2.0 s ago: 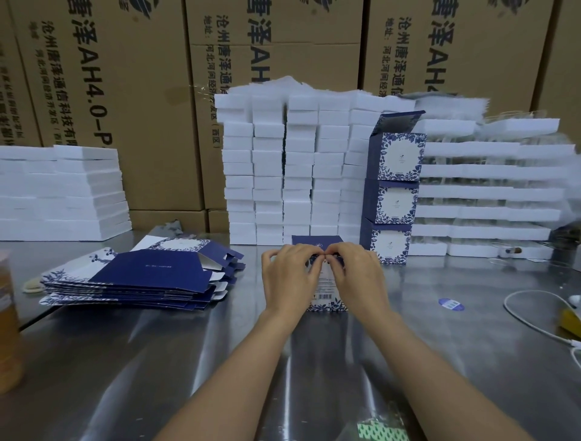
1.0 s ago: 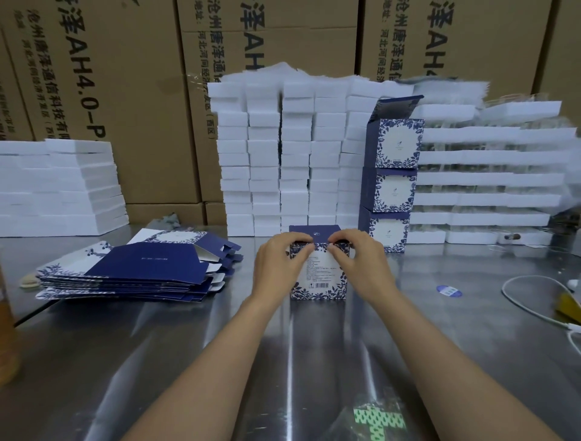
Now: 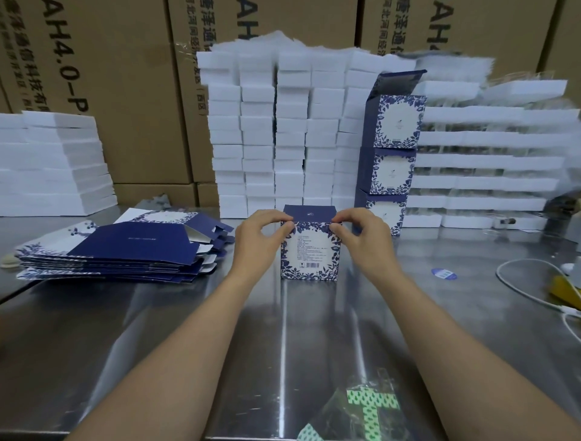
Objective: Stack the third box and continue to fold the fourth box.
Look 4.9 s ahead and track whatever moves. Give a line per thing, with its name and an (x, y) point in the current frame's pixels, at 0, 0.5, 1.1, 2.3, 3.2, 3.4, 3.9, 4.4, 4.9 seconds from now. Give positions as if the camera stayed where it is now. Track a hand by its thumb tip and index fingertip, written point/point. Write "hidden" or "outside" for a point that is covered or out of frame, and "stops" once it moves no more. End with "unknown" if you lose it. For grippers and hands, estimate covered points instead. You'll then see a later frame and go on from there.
navy and white floral box: (310, 244) (311, 242) (316, 240) (312, 238) (311, 238) (311, 238) (310, 243) (304, 245) (299, 240)
left hand: (291, 225)/(291, 221) (288, 217)/(288, 217) (302, 246)/(300, 208) (304, 235)/(307, 236) (299, 241)/(296, 224) (300, 242)/(297, 226) (298, 232)/(293, 216) (283, 225)/(272, 208) (305, 224)/(309, 189)
right hand: (333, 227)/(334, 224) (335, 225)/(335, 223) (330, 245)/(329, 212) (326, 238)/(325, 241) (334, 240)/(335, 219) (333, 243)/(335, 226) (331, 238)/(334, 209) (340, 243)/(322, 225) (288, 280)/(295, 202)

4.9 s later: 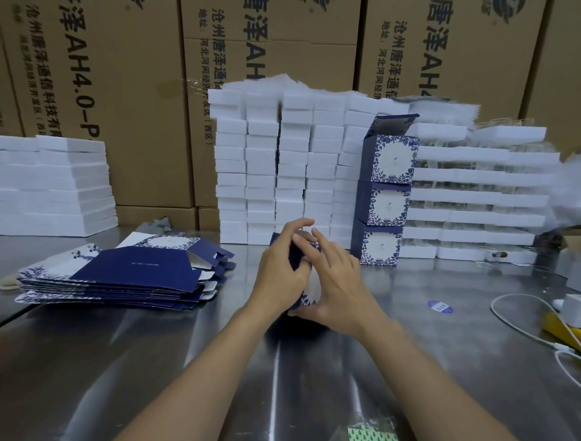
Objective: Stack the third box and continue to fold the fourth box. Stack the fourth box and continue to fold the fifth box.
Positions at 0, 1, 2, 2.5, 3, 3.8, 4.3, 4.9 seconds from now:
navy and white floral box: (300, 271) (335, 247) (344, 233) stops
navy and white floral folding carton: (123, 266) (123, 266) (123, 266) (126, 273) (207, 216) (290, 251) (299, 234) (309, 240)
left hand: (307, 256)/(312, 222) (330, 240)/(331, 224) unknown
right hand: (289, 310)/(298, 234) (331, 289)/(339, 295) (296, 231)/(308, 247) (195, 253)/(194, 232) (252, 210)/(253, 199) (318, 260)/(328, 266) (338, 255)/(327, 241) (334, 251)/(327, 249)

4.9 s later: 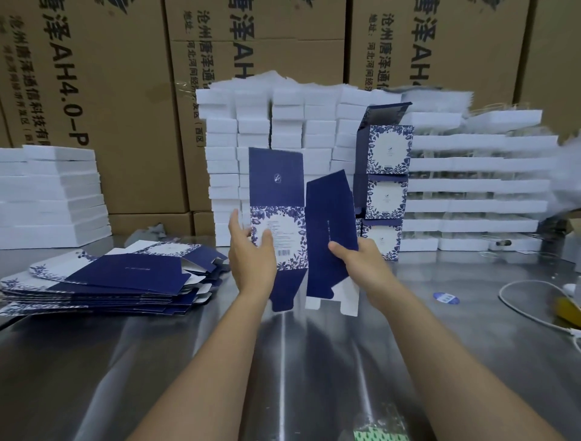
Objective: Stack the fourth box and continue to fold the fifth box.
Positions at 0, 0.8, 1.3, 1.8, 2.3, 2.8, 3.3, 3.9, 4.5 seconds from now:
navy and white floral folding carton: (305, 235) (297, 235) (299, 235) (313, 236) (311, 233) (305, 238) (304, 240) (291, 217) (297, 226)
left hand: (266, 229)/(243, 211) (238, 231)/(245, 231) (241, 231)/(249, 230) (297, 207)/(268, 185) (313, 208)/(269, 174) (289, 210)/(256, 172) (267, 196)/(256, 180) (231, 196)/(241, 207) (268, 213)/(292, 239)
right hand: (332, 244)/(324, 242) (335, 225)/(322, 239) (341, 225)/(337, 223) (323, 220)/(359, 187) (322, 218)/(353, 185) (309, 229)/(330, 202) (314, 218)/(335, 210) (320, 232)/(330, 221) (321, 230)/(327, 212)

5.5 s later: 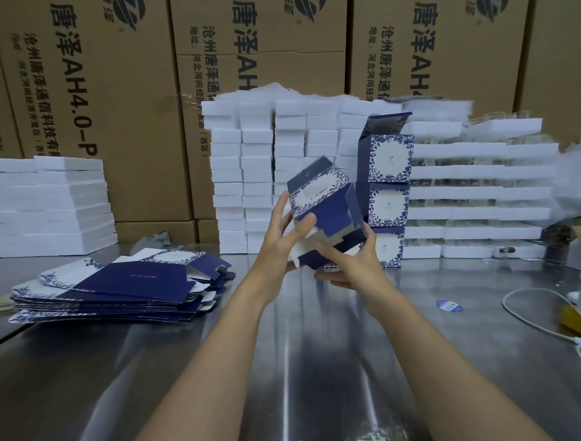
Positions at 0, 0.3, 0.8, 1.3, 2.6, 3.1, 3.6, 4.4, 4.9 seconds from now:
navy and white floral folding carton: (325, 216) (329, 227) (325, 241) (317, 233) (301, 226) (323, 217) (333, 211) stops
left hand: (318, 217)/(292, 189) (314, 231)/(315, 211) (306, 238)/(312, 240) (270, 218)/(259, 206) (286, 222)/(249, 193) (292, 217)/(274, 184) (308, 235)/(299, 243) (320, 243)/(326, 266) (328, 247)/(329, 264)
right hand: (313, 243)/(353, 220) (324, 232)/(331, 247) (346, 220)/(333, 244) (365, 230)/(369, 205) (328, 234)/(345, 238) (323, 233)/(320, 257) (337, 239)/(332, 251) (329, 253)/(328, 260) (331, 251)/(335, 260)

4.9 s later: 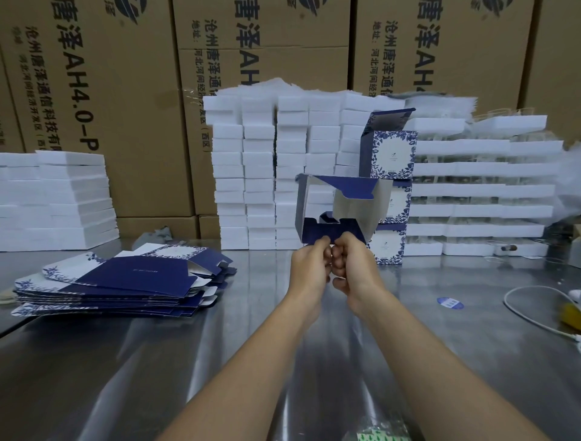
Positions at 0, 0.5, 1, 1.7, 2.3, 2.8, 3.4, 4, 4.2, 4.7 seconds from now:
navy and white floral folding carton: (338, 209) (331, 213) (331, 211) (337, 215) (323, 216) (315, 218) (306, 219) (332, 219) (340, 215) (353, 210)
left hand: (330, 243)/(331, 260) (329, 245)/(329, 260) (325, 248)/(325, 261) (311, 252)/(312, 259) (313, 253)/(315, 261) (301, 244)/(300, 259) (292, 251)/(295, 272) (304, 248)/(303, 267) (309, 238)/(307, 261) (339, 246)/(335, 263)
right hand: (333, 247)/(337, 256) (335, 250)/(335, 256) (337, 249)/(337, 258) (341, 249)/(344, 258) (339, 248)/(339, 259) (328, 252)/(328, 263) (346, 221)/(342, 261) (337, 237)/(343, 258) (336, 235)/(345, 266) (351, 237)/(343, 252)

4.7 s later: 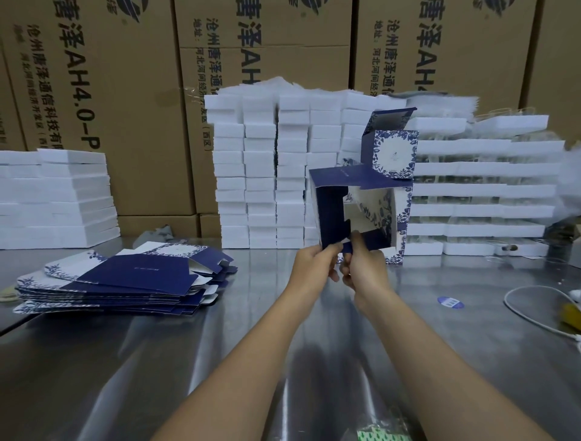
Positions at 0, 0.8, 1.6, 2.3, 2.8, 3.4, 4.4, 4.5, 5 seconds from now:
navy and white floral folding carton: (354, 209) (340, 204) (317, 214) (322, 214) (311, 246) (314, 257) (312, 218) (314, 218) (326, 218)
left hand: (339, 245)/(336, 262) (324, 245)/(325, 253) (325, 247)/(320, 259) (324, 247)/(318, 260) (276, 238)/(275, 212) (295, 234)/(295, 237) (299, 244)/(299, 250) (301, 244)/(301, 250) (317, 246)/(317, 254)
right hand: (352, 236)/(344, 251) (327, 244)/(325, 255) (333, 247)/(333, 258) (342, 240)/(340, 258) (347, 248)/(347, 273) (340, 236)/(352, 275) (334, 238)/(326, 262) (336, 238)/(327, 266) (343, 247)/(337, 262)

